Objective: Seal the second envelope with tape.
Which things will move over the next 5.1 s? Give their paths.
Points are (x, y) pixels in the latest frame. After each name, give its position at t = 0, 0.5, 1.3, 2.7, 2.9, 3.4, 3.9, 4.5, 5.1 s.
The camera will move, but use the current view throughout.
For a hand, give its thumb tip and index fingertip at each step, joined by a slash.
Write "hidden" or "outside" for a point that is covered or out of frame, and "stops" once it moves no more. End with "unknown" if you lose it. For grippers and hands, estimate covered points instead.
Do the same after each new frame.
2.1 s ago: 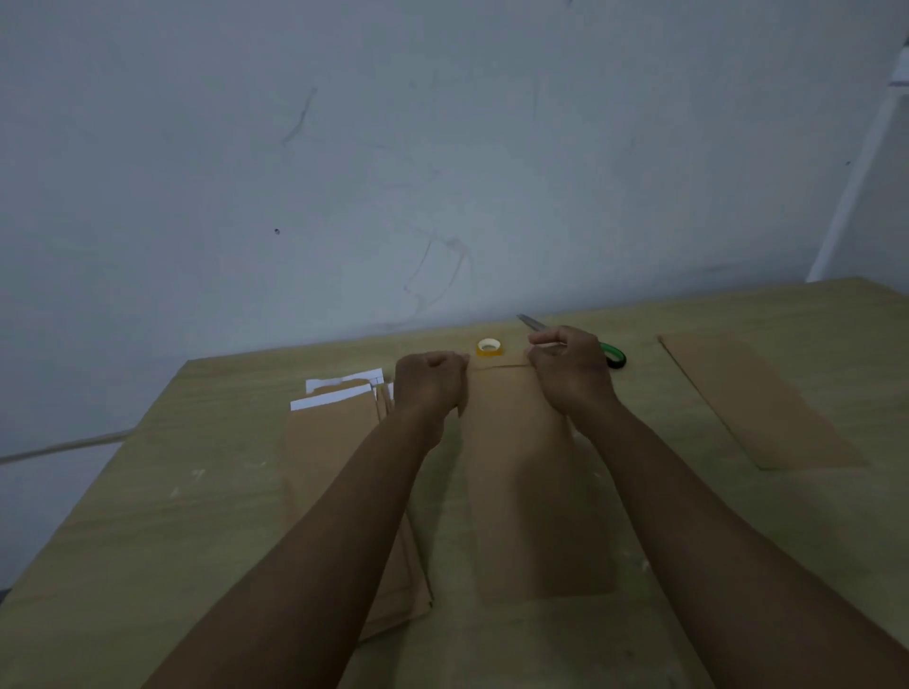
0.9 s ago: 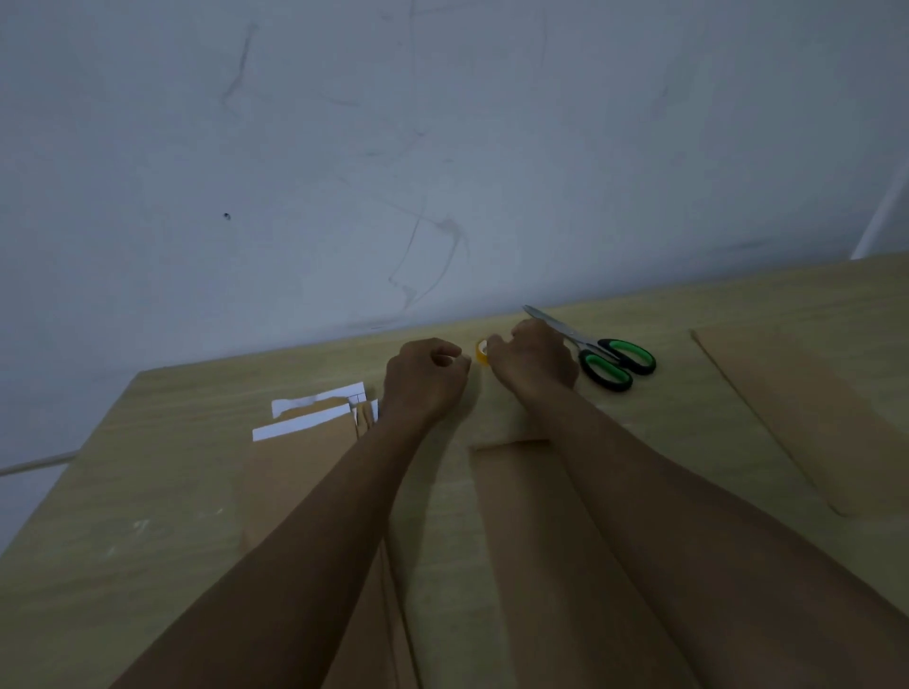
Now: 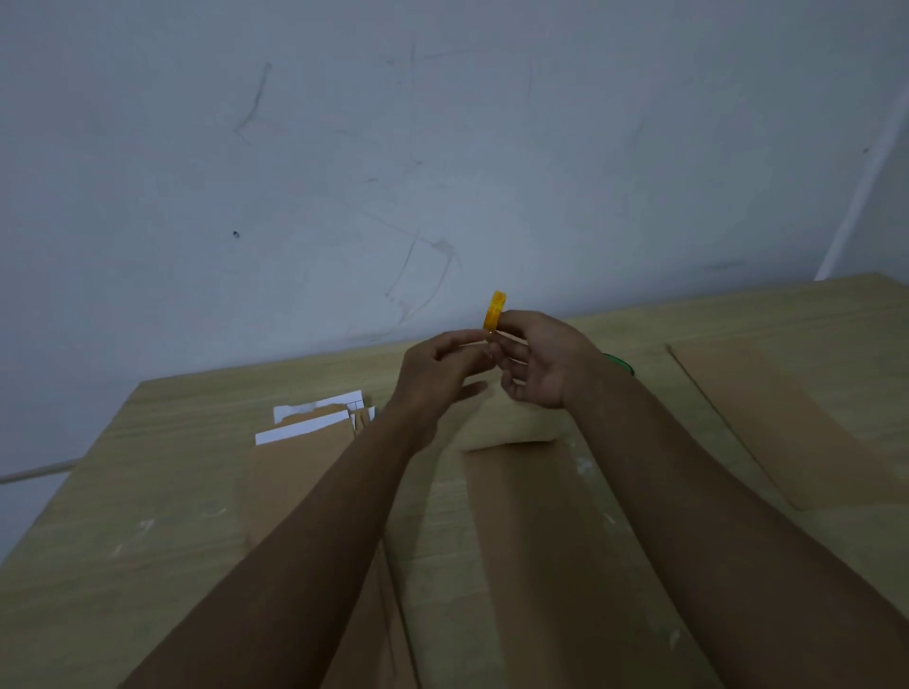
yellow tape roll: (494, 311) (497, 321) (517, 406) (517, 441) (517, 442) (518, 443) (518, 442) (532, 446) (527, 447)
left hand: (485, 350)/(488, 339) (482, 358)/(488, 360) (470, 423)/(474, 428) (470, 464)/(459, 462) (468, 464)/(462, 462) (470, 460)/(446, 439) (501, 488)/(488, 453) (506, 490)/(485, 432) (514, 493)/(493, 472)
right hand: (487, 324)/(483, 330) (487, 330)/(485, 336) (516, 401)/(521, 402) (517, 432)/(514, 411) (516, 433)/(514, 411) (519, 436)/(515, 410) (519, 433)/(515, 410) (539, 436)/(526, 412) (541, 442)/(518, 413)

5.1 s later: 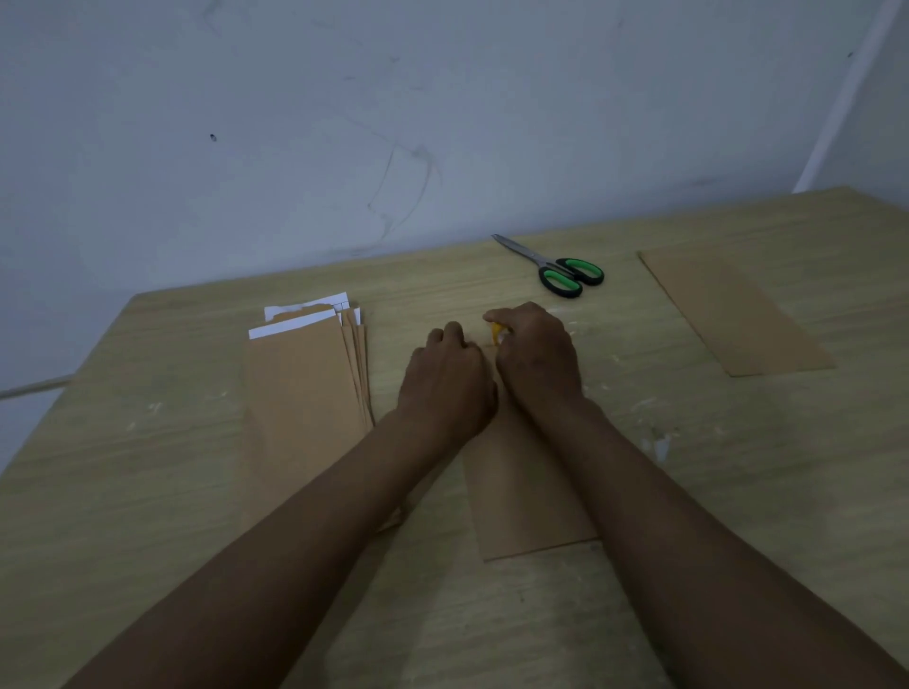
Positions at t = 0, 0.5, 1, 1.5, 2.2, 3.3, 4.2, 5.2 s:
yellow tape roll: (498, 332) (522, 327) (528, 328) (536, 326) (542, 323) (556, 317) (565, 315) (551, 305)
left hand: (486, 371)/(469, 358) (491, 373)/(472, 355) (510, 369)/(488, 341) (508, 345)/(487, 354) (527, 351)/(499, 365) (536, 353)/(521, 346) (541, 353)/(527, 340) (537, 322)/(530, 313)
right hand: (512, 329)/(492, 307) (532, 323)/(517, 301) (536, 321)/(522, 297) (545, 326)/(529, 302) (558, 314)/(549, 291) (569, 309)/(561, 289) (582, 306)/(574, 287) (559, 302)/(556, 289)

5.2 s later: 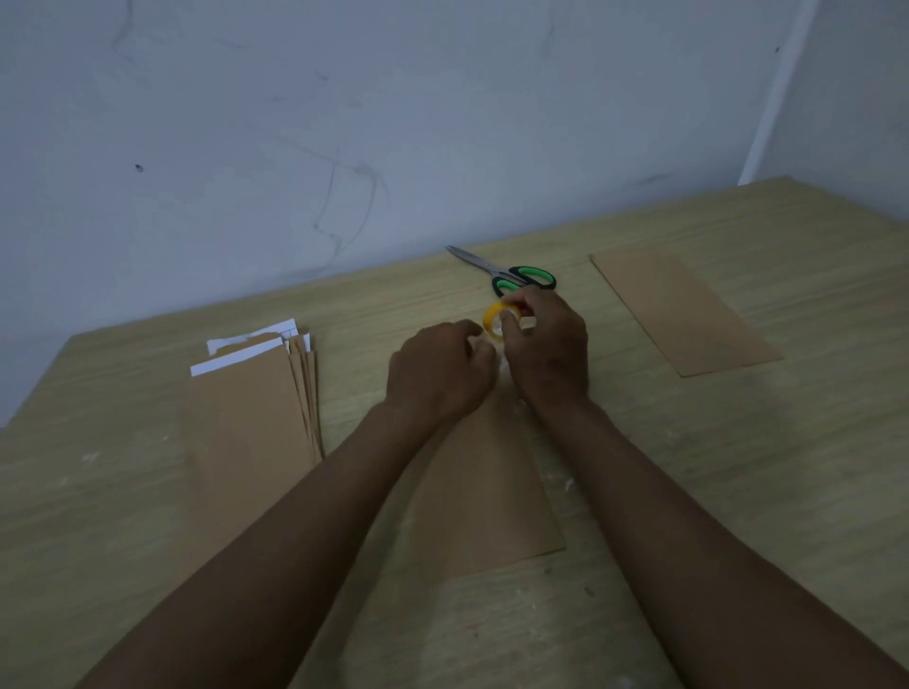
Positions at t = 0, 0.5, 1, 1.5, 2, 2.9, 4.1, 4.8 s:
brown paper envelope: (474, 455) (470, 455) (468, 455) (472, 449) (467, 443) (487, 413) (500, 401) (500, 401)
yellow tape roll: (500, 318) (493, 318) (485, 314) (489, 314) (486, 312) (451, 300) (452, 291) (460, 294)
green and black scissors: (503, 274) (503, 274) (522, 281) (539, 319) (564, 329) (528, 357) (496, 342) (498, 338)
left hand: (486, 337)/(481, 327) (480, 322)/(475, 323) (480, 321)/(474, 325) (483, 324)/(478, 328) (481, 323)/(477, 329) (450, 306)/(445, 313) (448, 294)/(441, 304) (464, 286)/(453, 299)
right hand: (508, 315)/(504, 301) (529, 289)/(522, 275) (518, 295)/(533, 282) (531, 332)/(566, 323) (550, 337)/(579, 349) (530, 373)/(541, 365) (490, 361)/(503, 332) (499, 349)/(501, 326)

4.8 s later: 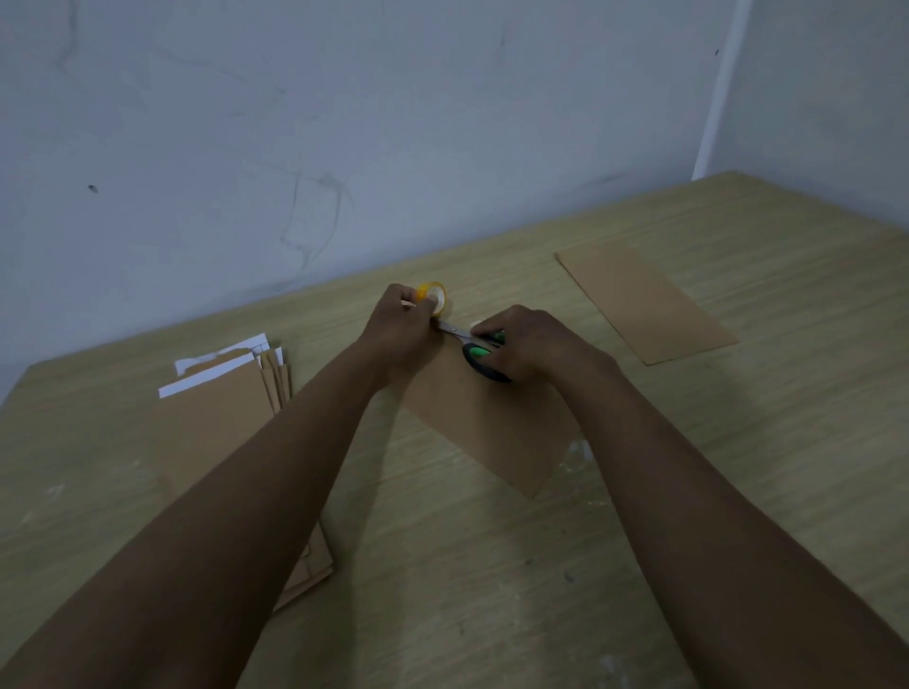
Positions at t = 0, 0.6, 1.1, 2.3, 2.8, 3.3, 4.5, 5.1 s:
brown paper envelope: (486, 405) (486, 405) (486, 405) (486, 405) (486, 405) (486, 405) (470, 401) (501, 347)
yellow tape roll: (430, 298) (436, 290) (426, 281) (417, 290) (411, 290) (404, 289) stops
green and black scissors: (472, 340) (474, 337) (470, 334) (500, 308) stops
left hand: (434, 290)/(424, 304) (447, 281)/(436, 298) (439, 278)/(434, 292) (421, 302)/(422, 300) (378, 319)/(366, 292) (363, 308)/(355, 302) (412, 374)/(385, 364) (433, 270)/(394, 279)
right hand: (471, 350)/(472, 328) (469, 345)/(474, 329) (463, 347)/(470, 328) (422, 292)/(411, 279) (419, 285)/(403, 268) (405, 283)/(399, 279) (421, 357)/(436, 310) (492, 283)/(502, 255)

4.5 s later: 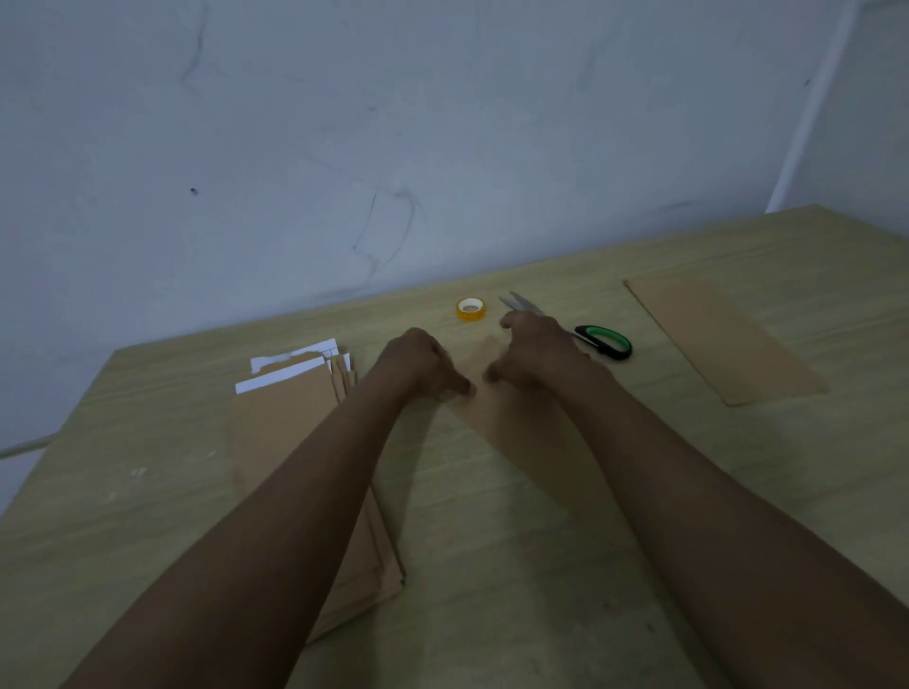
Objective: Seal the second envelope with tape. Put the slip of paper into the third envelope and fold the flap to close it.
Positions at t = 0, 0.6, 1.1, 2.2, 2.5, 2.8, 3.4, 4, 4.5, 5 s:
brown paper envelope: (528, 423) (569, 372) (695, 330) (714, 331) stops
brown paper envelope: (288, 433) (288, 433) (288, 433) (288, 433) (288, 433) (311, 475) (303, 460) (342, 409) (401, 354) (405, 368)
white paper slip: (280, 375) (280, 375) (280, 375) (280, 375) (280, 375) (260, 379) (257, 357) (314, 279) (371, 223) (382, 230)
left hand: (477, 392)/(449, 379) (511, 290)/(466, 295) (673, 312)/(657, 289) (416, 312)/(403, 297) (292, 356)/(285, 343) (242, 395)/(240, 382) (234, 362)/(233, 374) (282, 275)/(294, 280) (341, 226)/(357, 229) (360, 222)/(370, 215)
right hand: (487, 375)/(502, 328) (570, 308)/(581, 279) (727, 290)/(737, 264) (457, 307)/(456, 284) (333, 343)/(337, 323) (291, 394)/(321, 364) (314, 358)/(317, 366) (368, 266)/(352, 241) (412, 225)/(402, 203) (406, 235)/(410, 226)

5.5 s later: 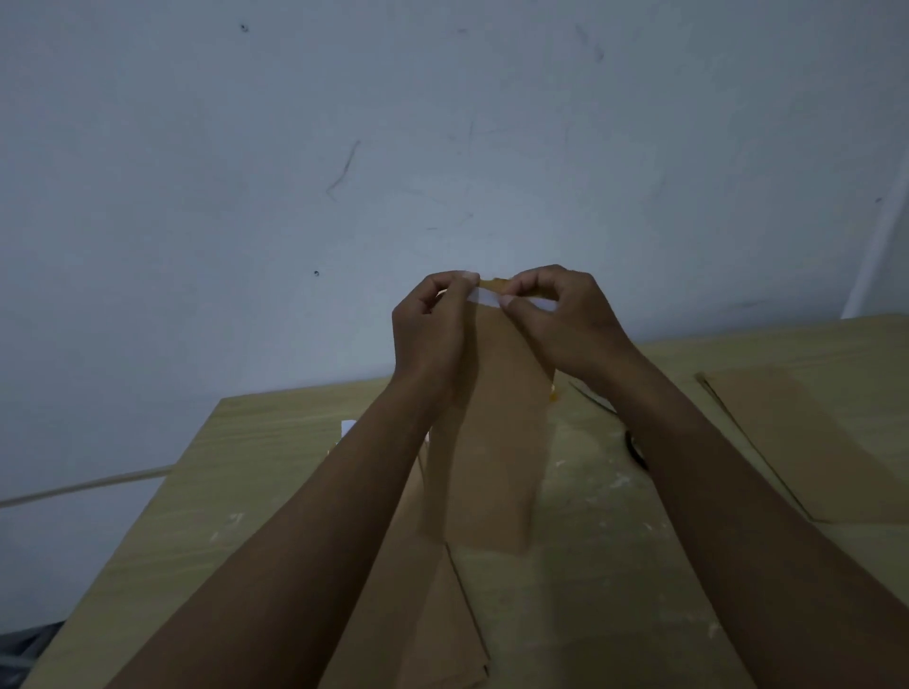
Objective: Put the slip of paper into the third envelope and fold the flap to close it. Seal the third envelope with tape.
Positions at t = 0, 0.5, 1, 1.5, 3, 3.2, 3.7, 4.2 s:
brown paper envelope: (493, 415) (498, 383) (501, 385) (523, 415) (559, 517) (570, 547) (569, 565) (569, 584)
white paper slip: (494, 300) (503, 275) hidden hidden hidden hidden hidden hidden
left hand: (467, 278)/(476, 280) (467, 251)/(478, 256) (463, 259)/(476, 260) (476, 264)/(486, 294) (503, 388)/(494, 401) (503, 427)/(498, 431) (505, 450)/(507, 445) (524, 388)/(523, 390)
right hand: (507, 296)/(504, 295) (495, 282)/(502, 274) (494, 304)/(504, 315) (528, 315)/(534, 287) (561, 383)/(565, 390) (570, 418)/(572, 427) (575, 434)/(573, 440) (549, 373)/(561, 374)

